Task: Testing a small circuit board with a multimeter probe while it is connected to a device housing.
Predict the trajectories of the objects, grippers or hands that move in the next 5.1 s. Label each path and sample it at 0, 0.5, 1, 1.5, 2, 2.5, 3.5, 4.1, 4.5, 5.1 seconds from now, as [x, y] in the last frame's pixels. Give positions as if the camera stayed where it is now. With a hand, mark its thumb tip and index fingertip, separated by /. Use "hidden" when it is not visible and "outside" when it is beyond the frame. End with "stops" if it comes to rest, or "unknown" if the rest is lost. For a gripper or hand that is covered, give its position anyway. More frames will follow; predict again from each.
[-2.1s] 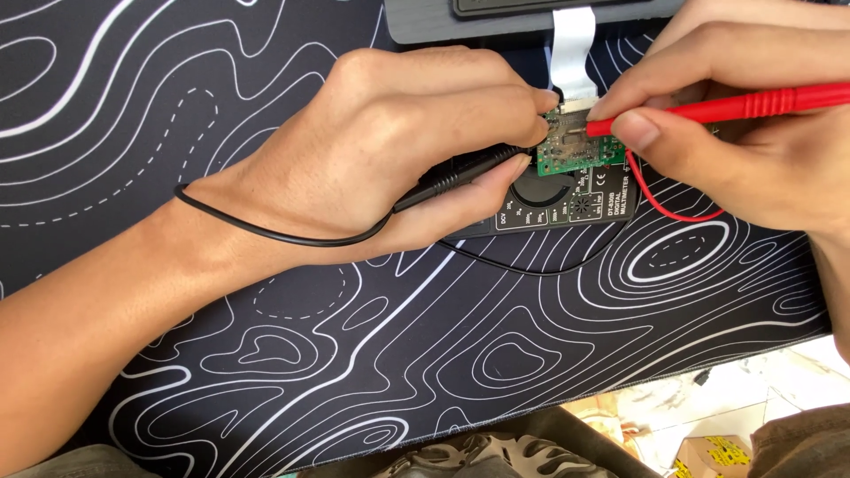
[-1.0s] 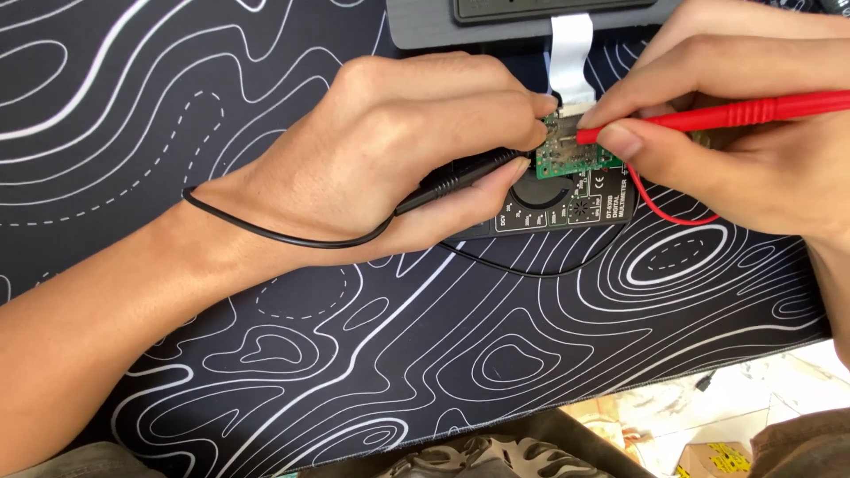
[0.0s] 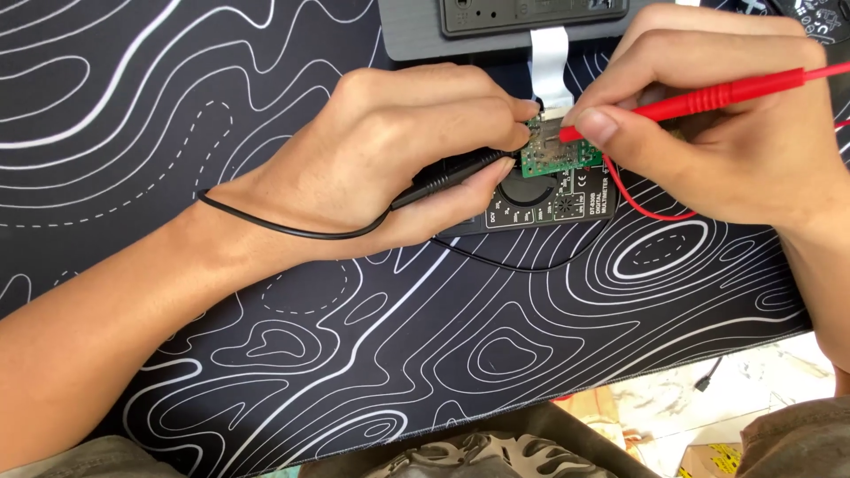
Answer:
red multimeter probe: [688, 104] [716, 108] [712, 125] [709, 146] [700, 157] [704, 154] [685, 162] [682, 162] [687, 159] [691, 161]
black multimeter probe: [448, 178] [448, 177] [448, 176] [448, 176] [449, 181] [460, 186] [464, 200] stops
left hand: [510, 155]/[517, 153] [509, 152]/[502, 160] [509, 148]/[501, 158] [516, 148]/[505, 162] [517, 154]/[520, 151] [520, 170]/[535, 152] [527, 167]/[524, 164] stops
right hand: [573, 102]/[581, 118] [599, 97]/[597, 116] [596, 121]/[593, 114] [601, 131]/[599, 124] [603, 139]/[596, 126] [604, 130]/[604, 124] [593, 140]/[591, 129] [590, 138]/[591, 129] [593, 130]/[593, 128] [594, 130]/[598, 129]

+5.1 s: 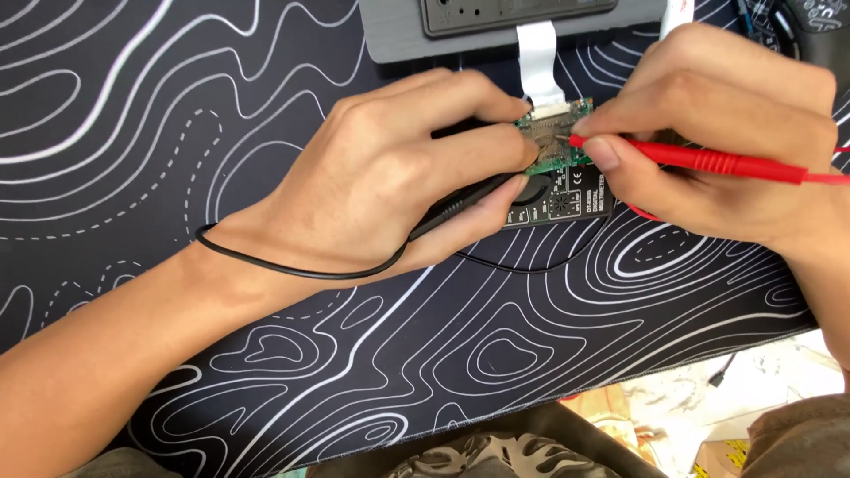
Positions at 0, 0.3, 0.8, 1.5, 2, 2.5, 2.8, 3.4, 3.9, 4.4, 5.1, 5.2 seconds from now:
red multimeter probe: [687, 158] [686, 154] [686, 151] [689, 150] [689, 153] [693, 153] [693, 153] [689, 149] [688, 164] [679, 171] stops

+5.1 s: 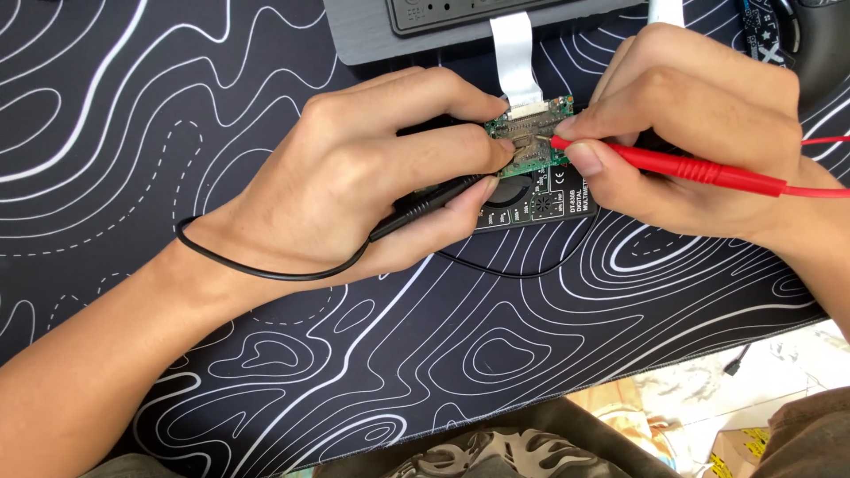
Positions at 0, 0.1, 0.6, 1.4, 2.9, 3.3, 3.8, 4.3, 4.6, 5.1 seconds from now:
red multimeter probe: [667, 163] [668, 162] [707, 117] [679, 127] [665, 140] [658, 136] [657, 137] [660, 136] [660, 138] [676, 121]
black multimeter probe: [424, 206] [423, 205] [427, 209] [415, 215] [418, 215] [419, 207] [426, 201] [427, 212] [424, 215] [421, 223]
left hand: [495, 172]/[491, 170] [495, 171]/[481, 175] [493, 170]/[496, 160] [491, 161]/[492, 158] [488, 161]/[473, 177] [492, 173]/[481, 179] [494, 177]/[481, 182] [495, 170]/[481, 179] [495, 169]/[479, 181] [493, 169]/[476, 185]
right hand: [570, 135]/[572, 128] [571, 134]/[571, 125] [589, 113]/[607, 95] [577, 151]/[587, 114] [575, 149]/[592, 120] [575, 149]/[593, 123] [571, 149]/[592, 123] [574, 138]/[598, 120] [573, 141]/[603, 124] [574, 127]/[613, 120]

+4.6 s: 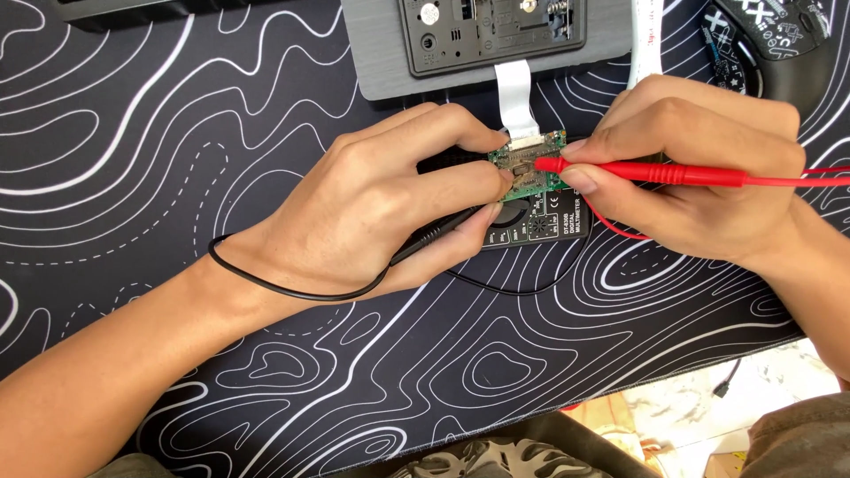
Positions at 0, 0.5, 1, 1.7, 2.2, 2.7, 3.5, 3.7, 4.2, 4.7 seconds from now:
red multimeter probe: [640, 171] [653, 157] [660, 149] [647, 167] [648, 165] [628, 174] [672, 131] [680, 129] [674, 125] [680, 122]
right hand: [565, 171]/[591, 157] [565, 159]/[599, 154] [574, 153]/[599, 144] [559, 185]/[569, 153] [560, 166]/[572, 147] [548, 176]/[557, 153] [581, 134]/[589, 125] [585, 127]/[593, 122] [581, 127]/[587, 123] [590, 120]/[593, 117]

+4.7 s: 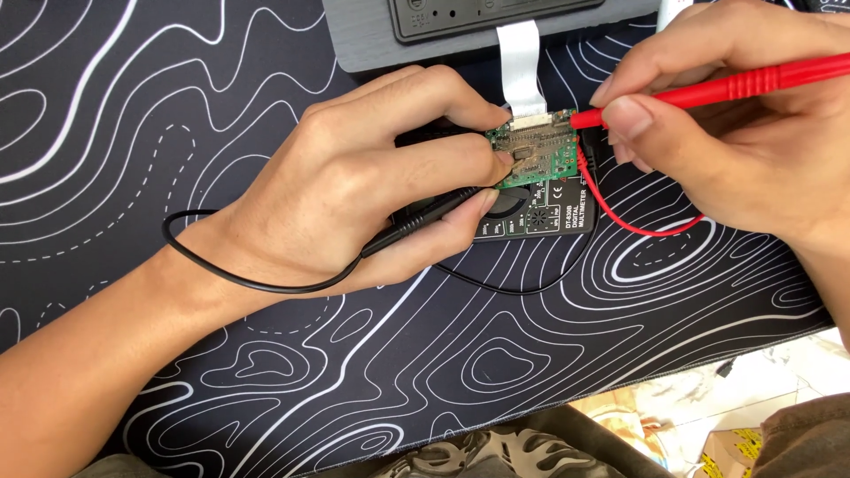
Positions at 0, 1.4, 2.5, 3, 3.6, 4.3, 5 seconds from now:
red multimeter probe: [717, 90] [672, 122] [688, 117] [686, 117] [688, 116] [687, 120] [691, 123]
right hand: [608, 90]/[612, 86] [568, 134]/[577, 105] [577, 122]/[598, 101] [575, 119]/[597, 98] [576, 118]/[595, 100] [578, 116]/[598, 98] [587, 125]/[599, 102]

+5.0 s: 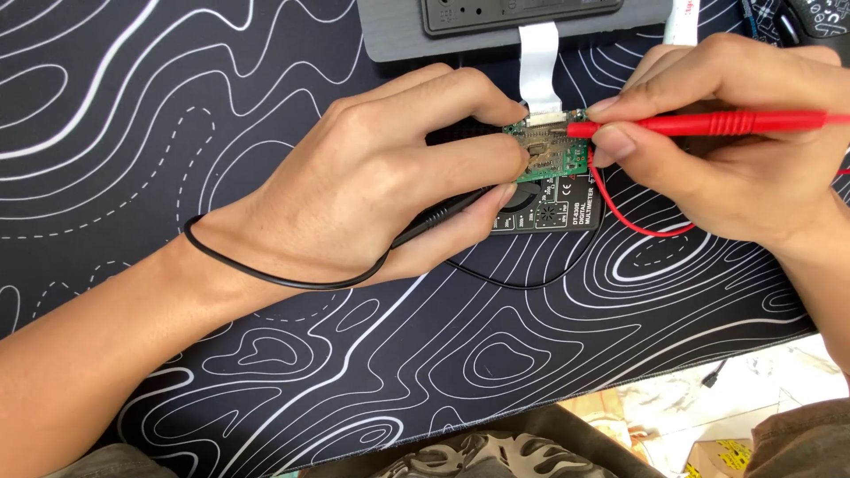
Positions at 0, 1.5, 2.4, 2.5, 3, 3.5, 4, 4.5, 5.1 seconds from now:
red multimeter probe: [697, 125] [685, 136] [680, 135] [676, 138] [673, 139] [676, 137] [676, 130] [677, 135] [670, 146]
black multimeter probe: [438, 216] [440, 209] [446, 205] [441, 196] [447, 201] [439, 202] [442, 206] [435, 213] [443, 212]
small green circuit board: [547, 146] [552, 146] [558, 141] [559, 142] [565, 142] [536, 158] [526, 159] [526, 164] [561, 155]
left hand: [509, 173]/[500, 183] [513, 170]/[503, 180] [523, 175]/[503, 172] [518, 172]/[508, 167] [524, 177]/[514, 169] [498, 187]/[492, 187] [490, 184]/[484, 193] [489, 186]/[493, 190] [517, 186]/[501, 192]
right hand: [599, 124]/[610, 103] [587, 131]/[600, 114] [576, 136]/[601, 116] [578, 138]/[601, 117] [576, 142]/[600, 125] [589, 143]/[593, 119] [601, 130]/[614, 109] [600, 138]/[608, 113] [579, 138]/[589, 130]

